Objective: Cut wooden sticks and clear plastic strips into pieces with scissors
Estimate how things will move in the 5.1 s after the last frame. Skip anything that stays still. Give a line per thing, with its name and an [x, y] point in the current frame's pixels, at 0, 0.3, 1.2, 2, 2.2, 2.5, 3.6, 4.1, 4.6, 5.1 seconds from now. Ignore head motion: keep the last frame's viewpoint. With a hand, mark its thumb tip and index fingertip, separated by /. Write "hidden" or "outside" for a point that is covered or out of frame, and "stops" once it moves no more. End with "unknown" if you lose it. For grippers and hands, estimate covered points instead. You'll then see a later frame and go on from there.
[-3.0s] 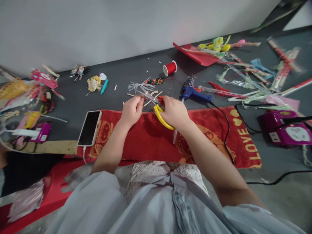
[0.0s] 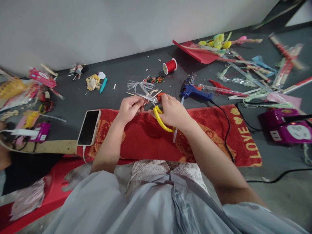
left hand: [145, 99]/[148, 105] [145, 99]/[147, 105] [144, 98]/[145, 100] [145, 99]/[147, 103] [144, 99]/[145, 104] [143, 98]/[143, 105] [144, 99]/[146, 108] [145, 99]/[142, 110] [145, 98]/[146, 99] [146, 99]/[147, 104]
right hand: [148, 110]/[157, 102] [153, 110]/[158, 105] [154, 107]/[161, 104] [151, 108]/[158, 103] [154, 108]/[160, 106] [156, 108]/[161, 107] [152, 110]/[157, 103] [154, 110]/[159, 107] [156, 106]/[163, 106] [152, 107]/[161, 101]

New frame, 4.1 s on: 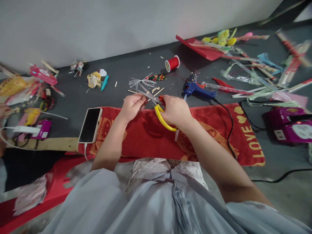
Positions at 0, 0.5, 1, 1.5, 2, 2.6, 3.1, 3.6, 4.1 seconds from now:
scissors with yellow and red handles: [158, 107] [160, 104] [160, 105] [160, 105] [160, 105] [160, 105] [161, 104] [164, 98] [164, 96]
short wooden stick: [147, 97] [148, 93] [149, 96] [149, 96] [148, 95] [147, 95] [150, 96] [139, 94] [134, 89]
left hand: [147, 96]/[144, 108] [148, 96]/[148, 96] [148, 97]/[149, 102] [148, 97]/[149, 101] [147, 99]/[147, 104] [146, 98]/[144, 106] [148, 99]/[147, 106] [138, 96]/[139, 101] [135, 91]/[136, 93]
right hand: [156, 108]/[161, 105] [158, 104]/[165, 104] [155, 104]/[163, 99] [154, 104]/[163, 101] [160, 106]/[166, 103] [158, 106]/[164, 106] [159, 105]/[164, 108] [160, 100]/[167, 104] [159, 97]/[166, 103]

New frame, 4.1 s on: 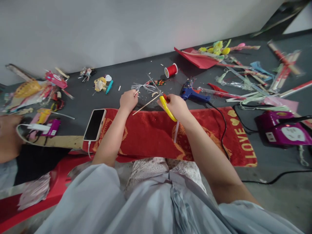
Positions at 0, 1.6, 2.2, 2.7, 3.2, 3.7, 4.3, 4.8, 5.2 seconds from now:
scissors with yellow and red handles: [162, 99] hidden [161, 101] [157, 108] stops
short wooden stick: [136, 93] hidden [140, 90] [142, 95] [146, 97] stops
left hand: [137, 95]/[138, 97] [150, 94]/[149, 97] [138, 95]/[139, 96] [141, 96]/[144, 98] [144, 98]/[147, 98] [145, 99]/[149, 102] [145, 97]/[150, 104] [144, 97]/[146, 107] [145, 98]/[149, 104]

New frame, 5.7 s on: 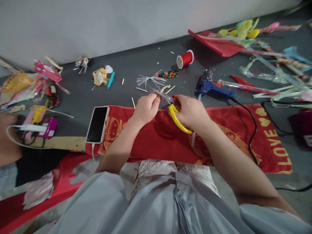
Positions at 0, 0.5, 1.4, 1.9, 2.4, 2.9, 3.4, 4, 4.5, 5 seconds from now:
short wooden stick: [161, 92] [160, 92] [160, 93] [160, 94] [160, 91] [160, 91] [161, 96] [160, 96] [159, 97] [156, 102]
left hand: [161, 95]/[159, 103] [160, 95]/[160, 102] [157, 95]/[160, 99] [161, 95]/[162, 103] [159, 95]/[159, 102] [161, 92]/[159, 103] [161, 96]/[160, 107] [161, 97]/[153, 110] [161, 97]/[155, 108] [161, 105]/[152, 113]
right hand: [168, 109]/[174, 106] [168, 109]/[176, 108] [165, 106]/[173, 105] [164, 107]/[171, 103] [168, 108]/[174, 106] [167, 107]/[175, 103] [163, 109]/[171, 102] [171, 111]/[173, 106] [167, 109]/[172, 100] [160, 114]/[169, 106]

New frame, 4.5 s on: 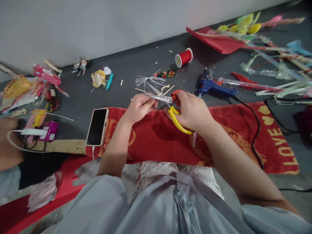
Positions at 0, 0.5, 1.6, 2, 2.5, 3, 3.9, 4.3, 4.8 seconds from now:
short wooden stick: [157, 98] [155, 104] [162, 93] [161, 97] [161, 96] [161, 94] stops
left hand: [159, 99]/[154, 109] [160, 107]/[151, 115] [162, 95]/[164, 100] [163, 99]/[163, 108] [162, 98]/[161, 107] [161, 95]/[161, 104] [159, 95]/[160, 96] [157, 96]/[159, 100] [161, 96]/[157, 106]
right hand: [166, 110]/[171, 101] [159, 116]/[169, 107] [164, 107]/[173, 99] [166, 110]/[173, 102] [171, 111]/[176, 107] [171, 109]/[177, 106] [169, 105]/[172, 97] [167, 106]/[171, 95] [164, 107]/[171, 96]

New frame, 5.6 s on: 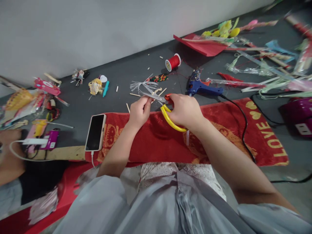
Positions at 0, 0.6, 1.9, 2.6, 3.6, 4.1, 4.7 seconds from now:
scissors with yellow and red handles: [165, 107] [164, 106] [164, 106] [164, 107] [174, 91] [177, 86] [175, 88]
short wooden stick: [153, 96] [153, 97] [153, 100] [152, 98] [137, 95] [130, 67] [134, 58]
left hand: [151, 99]/[153, 104] [150, 100]/[151, 106] [152, 100]/[153, 109] [151, 99]/[152, 107] [138, 98]/[139, 99] [133, 74]/[131, 72] [134, 63]/[135, 64]
right hand: [163, 109]/[167, 103] [163, 109]/[167, 106] [155, 109]/[163, 101] [162, 110]/[168, 106] [163, 93]/[175, 102] [165, 85]/[170, 99] [163, 87]/[169, 100]

